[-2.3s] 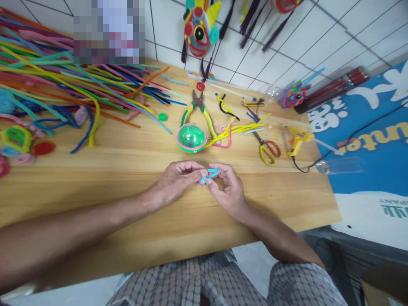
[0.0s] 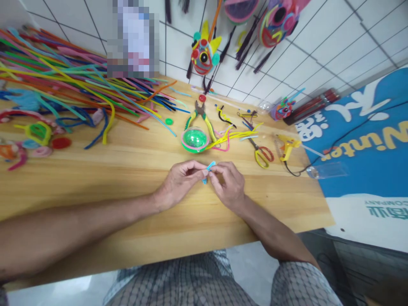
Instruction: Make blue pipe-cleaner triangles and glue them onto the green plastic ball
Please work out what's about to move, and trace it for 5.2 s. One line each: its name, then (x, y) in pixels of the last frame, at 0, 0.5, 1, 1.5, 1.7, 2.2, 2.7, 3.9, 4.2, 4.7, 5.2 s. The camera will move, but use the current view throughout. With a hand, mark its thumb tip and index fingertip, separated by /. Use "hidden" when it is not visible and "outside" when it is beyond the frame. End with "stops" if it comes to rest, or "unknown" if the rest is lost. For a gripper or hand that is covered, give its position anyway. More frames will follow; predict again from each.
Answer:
blue pipe-cleaner triangle, partly filled: (210, 167) (211, 167) (211, 167) (211, 167) (211, 169) (212, 170) (212, 176) (212, 168) (213, 171) (212, 165) (199, 170)
left hand: (211, 172)/(208, 174) (211, 173)/(210, 174) (210, 171)/(208, 174) (211, 170)/(208, 173) (212, 173)/(207, 175) (211, 171)/(209, 171) (215, 179)/(209, 177) (211, 173)/(208, 174) (212, 173)/(208, 170) (214, 172)/(205, 169) (201, 176)/(198, 179)
right hand: (212, 172)/(208, 170) (213, 172)/(209, 170) (212, 173)/(211, 174) (211, 171)/(212, 173) (211, 174)/(212, 175) (214, 171)/(213, 173) (210, 172)/(211, 172) (213, 170)/(212, 172) (225, 160)/(219, 163) (224, 167)/(222, 169) (203, 176)/(203, 182)

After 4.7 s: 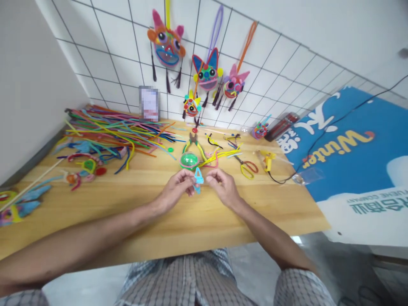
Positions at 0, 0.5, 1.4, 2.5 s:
blue pipe-cleaner triangle, partly filled: (199, 176) (192, 182) (191, 189) (191, 190)
left hand: (199, 180)/(195, 180) (192, 184)/(192, 189) (192, 189)/(189, 197) (193, 186)/(193, 193)
right hand: (208, 177)/(208, 179) (195, 186)/(196, 191) (193, 195)/(193, 200) (192, 195)/(196, 200)

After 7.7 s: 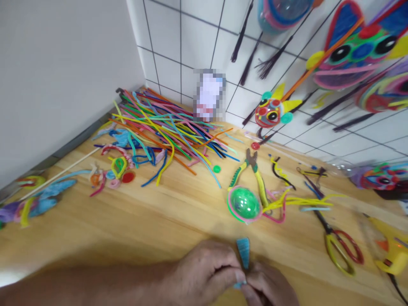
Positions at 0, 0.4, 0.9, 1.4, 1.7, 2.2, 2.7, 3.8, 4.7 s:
blue pipe-cleaner triangle, partly filled: (240, 284) (247, 265) (244, 279) (243, 269) (249, 276) (252, 288) (252, 282) (251, 281) (247, 275)
left hand: (248, 281)/(239, 292) (249, 296)/(244, 279) outside/(235, 292) (244, 285)/(238, 278) (246, 281)/(237, 284) (248, 294)/(239, 297) (246, 295)/(242, 287) (238, 282)/(239, 283) (242, 286)/(242, 285)
right hand: (243, 283)/(243, 292) (253, 276)/(251, 288) (249, 281)/(245, 273) (275, 271)/(273, 252) (262, 285)/(265, 268) (255, 284)/(250, 278) (245, 284)/(246, 271) (251, 294)/(251, 274) (250, 284)/(247, 288)

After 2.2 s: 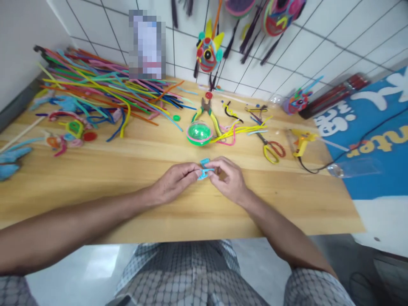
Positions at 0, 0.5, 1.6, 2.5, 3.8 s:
right hand: (210, 172)/(204, 168) (203, 174)/(204, 168) (204, 174)/(205, 167) (205, 172)/(203, 173) (202, 174)/(200, 174)

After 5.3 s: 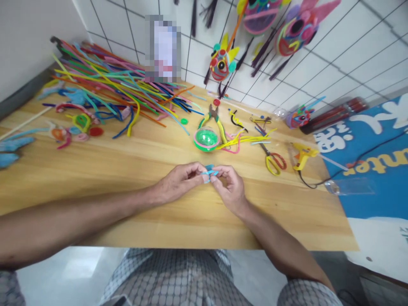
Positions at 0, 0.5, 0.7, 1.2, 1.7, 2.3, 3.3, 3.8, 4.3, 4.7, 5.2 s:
blue pipe-cleaner triangle, partly filled: (211, 173) (211, 178) (211, 177) (210, 176) (226, 170) (221, 167) (220, 162) stops
short light-blue pipe-cleaner strip: (261, 143) (261, 143) (261, 143) (261, 143) (261, 143) (257, 140) (222, 171) (220, 173) (227, 175) (222, 171) (221, 171)
left hand: (207, 177)/(206, 180) (205, 177)/(207, 184) (204, 178)/(206, 184) (207, 178)/(204, 183) (228, 175)/(218, 177) (221, 169)/(214, 175) (220, 162)/(217, 168) (222, 166)/(216, 170) stops
right hand: (212, 178)/(212, 171) (210, 180)/(209, 174) (209, 180)/(209, 174) (212, 178)/(211, 171) (287, 153)/(281, 152) (261, 142)/(258, 143) (222, 172)/(222, 175) (221, 173)/(220, 173) (230, 166)/(229, 163) (220, 170)/(221, 173) (221, 170)/(221, 174)

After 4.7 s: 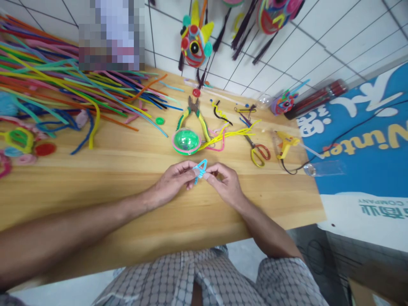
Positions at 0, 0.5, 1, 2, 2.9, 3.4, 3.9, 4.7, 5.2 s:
short light-blue pipe-cleaner strip: (206, 173) (206, 173) (216, 183) stops
yellow hot glue gun: (286, 142) (286, 142) (286, 142) (242, 163) (236, 167) (235, 167) (235, 166) (292, 140) (285, 145)
right hand: (204, 175)/(205, 177) (205, 174)/(206, 178) (232, 167)/(233, 162) (227, 169)/(234, 167) (233, 172)/(235, 165) (234, 172)/(233, 166) (234, 173)/(233, 166) (286, 144)/(290, 146) (268, 160)/(276, 155)

